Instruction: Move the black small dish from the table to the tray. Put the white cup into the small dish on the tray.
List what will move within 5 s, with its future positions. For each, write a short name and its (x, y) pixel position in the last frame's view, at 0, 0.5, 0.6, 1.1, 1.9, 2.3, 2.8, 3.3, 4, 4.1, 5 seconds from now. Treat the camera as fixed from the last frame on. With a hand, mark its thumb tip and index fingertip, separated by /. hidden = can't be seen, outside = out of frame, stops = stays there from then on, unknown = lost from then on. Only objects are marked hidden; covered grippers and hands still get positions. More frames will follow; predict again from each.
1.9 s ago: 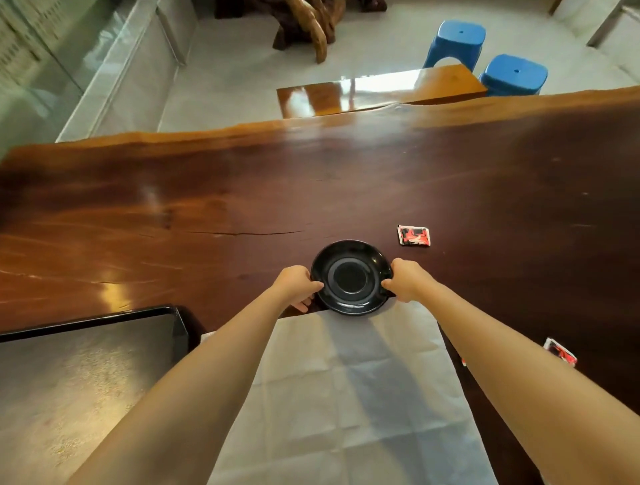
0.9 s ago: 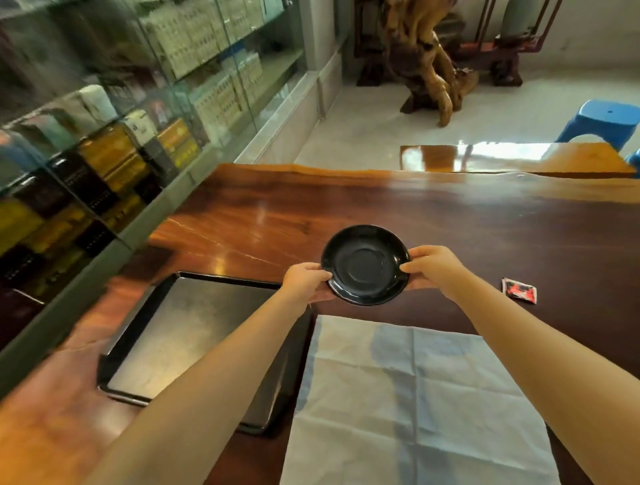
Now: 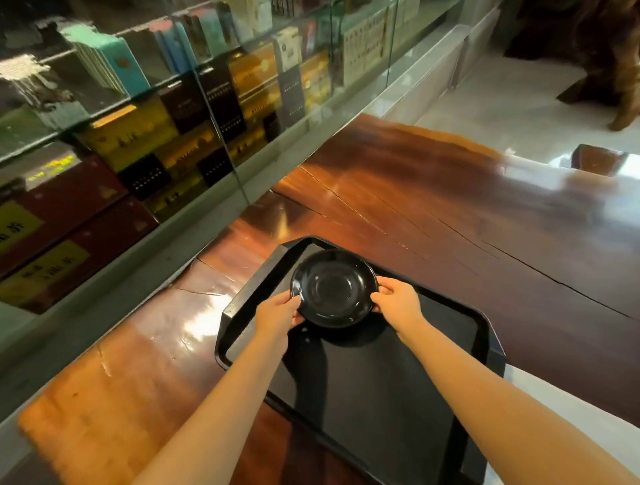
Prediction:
white cup: outside outside outside outside outside outside outside outside outside (604, 379) (327, 276)
left hand: (299, 300)/(301, 290) (294, 297)/(293, 288) (293, 296)/(291, 286) (362, 302)/(366, 290) outside outside outside outside outside (531, 383)/(540, 342) (299, 268)/(304, 267)
right hand: (376, 300)/(369, 279) (365, 297)/(364, 277) (364, 296)/(366, 276) (421, 323)/(420, 309) outside outside outside outside outside (580, 447)/(636, 354) (328, 311)/(342, 261)

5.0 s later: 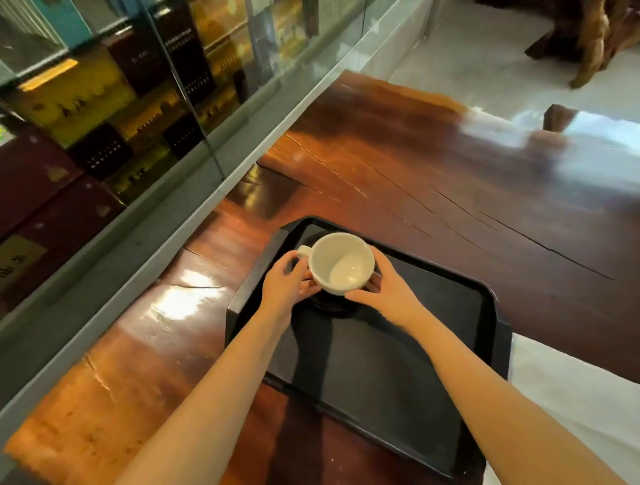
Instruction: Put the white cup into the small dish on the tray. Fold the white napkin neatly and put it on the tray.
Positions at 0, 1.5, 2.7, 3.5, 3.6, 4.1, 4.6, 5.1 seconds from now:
white cup: (341, 263) (337, 258) (322, 250) stops
white cloth napkin: (585, 405) (585, 405) (585, 405) outside outside outside outside hidden
left hand: (309, 256)/(314, 255) (310, 258)/(292, 242) (480, 358)/(476, 349) outside outside outside outside outside
right hand: (344, 299)/(355, 247) (333, 289)/(356, 242) (555, 362)/(563, 328) outside outside outside outside unknown

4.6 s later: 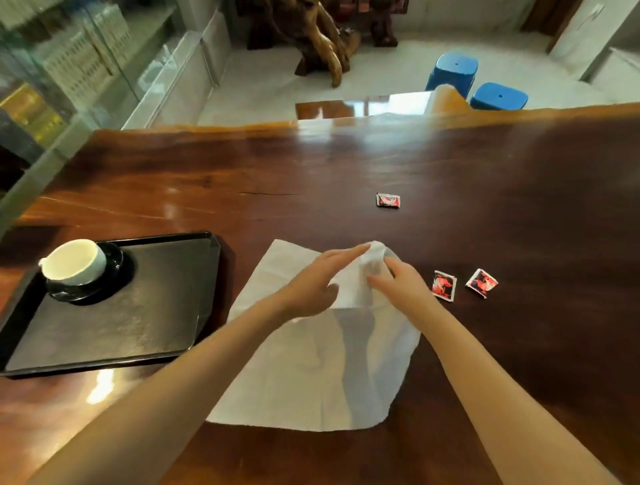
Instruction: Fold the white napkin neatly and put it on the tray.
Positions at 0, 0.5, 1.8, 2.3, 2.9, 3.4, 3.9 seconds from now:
white cloth napkin: (322, 335) (356, 282) (336, 301) (336, 302) (328, 301) stops
left hand: (329, 283)/(363, 243) (302, 179)/(294, 178) (228, 343)/(238, 345) (242, 273)/(242, 289) (292, 292)/(289, 273) (281, 288)/(268, 270) (279, 330)/(264, 306)
right hand: (369, 272)/(364, 271) (384, 226)/(395, 222) (446, 325)/(436, 318) (417, 253)/(416, 258) (313, 293)/(312, 271) (385, 269)/(393, 250) (383, 311)/(388, 285)

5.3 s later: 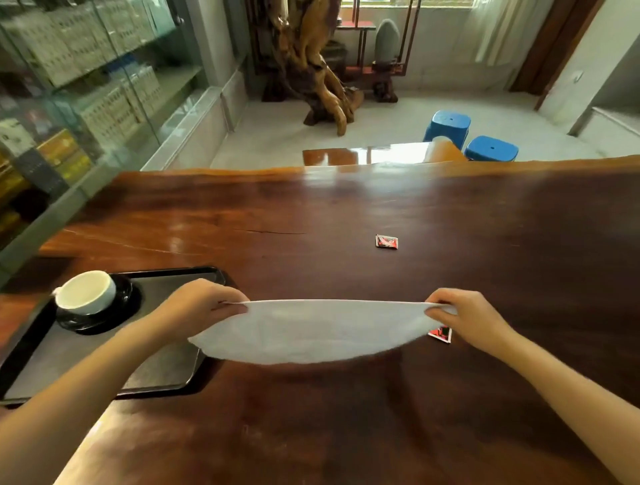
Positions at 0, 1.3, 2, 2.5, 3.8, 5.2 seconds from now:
white cloth napkin: (330, 328) (329, 331) (334, 335) (330, 335) (330, 335) (340, 241)
left hand: (243, 308)/(250, 306) (221, 378)/(238, 367) (286, 327)/(281, 309) (287, 325)/(269, 308) (287, 323)/(267, 303) (342, 190)/(340, 190)
right hand: (428, 311)/(426, 313) (418, 343)/(409, 342) (298, 329)/(302, 309) (377, 324)/(382, 301) (382, 323)/(384, 301) (362, 182)/(367, 178)

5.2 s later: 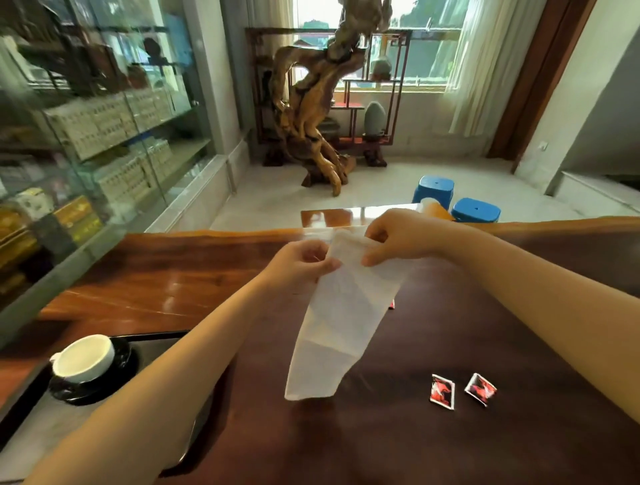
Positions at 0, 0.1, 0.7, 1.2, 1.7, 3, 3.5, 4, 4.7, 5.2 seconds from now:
white cloth napkin: (340, 310) (335, 311) (348, 284) (324, 325) (316, 444) (320, 408) (318, 404) (319, 406) (318, 408) (314, 404)
left hand: (340, 264)/(339, 263) (338, 253)/(335, 252) (334, 206)/(332, 204) (300, 335)/(307, 328) outside (305, 363)/(311, 359) (323, 441)/(309, 411) (324, 447)/(305, 417) (302, 381)/(305, 364) (297, 406)/(303, 397)
right hand: (357, 257)/(362, 253) (365, 247)/(368, 245) (355, 205)/(363, 208) (351, 338)/(350, 333) outside (340, 365)/(337, 364) (308, 386)/(298, 368) (321, 367)/(319, 347) (334, 370)/(333, 362) (332, 371)/(331, 366)

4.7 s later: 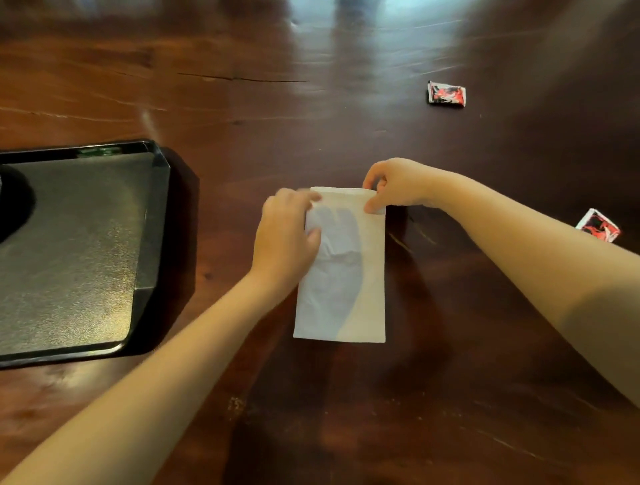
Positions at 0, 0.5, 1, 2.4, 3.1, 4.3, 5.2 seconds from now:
white cloth napkin: (343, 264) (342, 265) (338, 304) (340, 301) (346, 303) (335, 309) (336, 311)
left hand: (313, 224)/(317, 197) (308, 266)/(318, 250) (280, 266)/(283, 266) (353, 299)/(341, 257) (347, 301)/(332, 259) (280, 303)/(251, 267) (351, 331)/(322, 283)
right hand: (365, 207)/(362, 194) (370, 208)/(368, 201) (378, 306)/(367, 306) (379, 336)/(369, 319) (347, 310)/(350, 259) (373, 256)/(376, 214) (383, 271)/(367, 233)

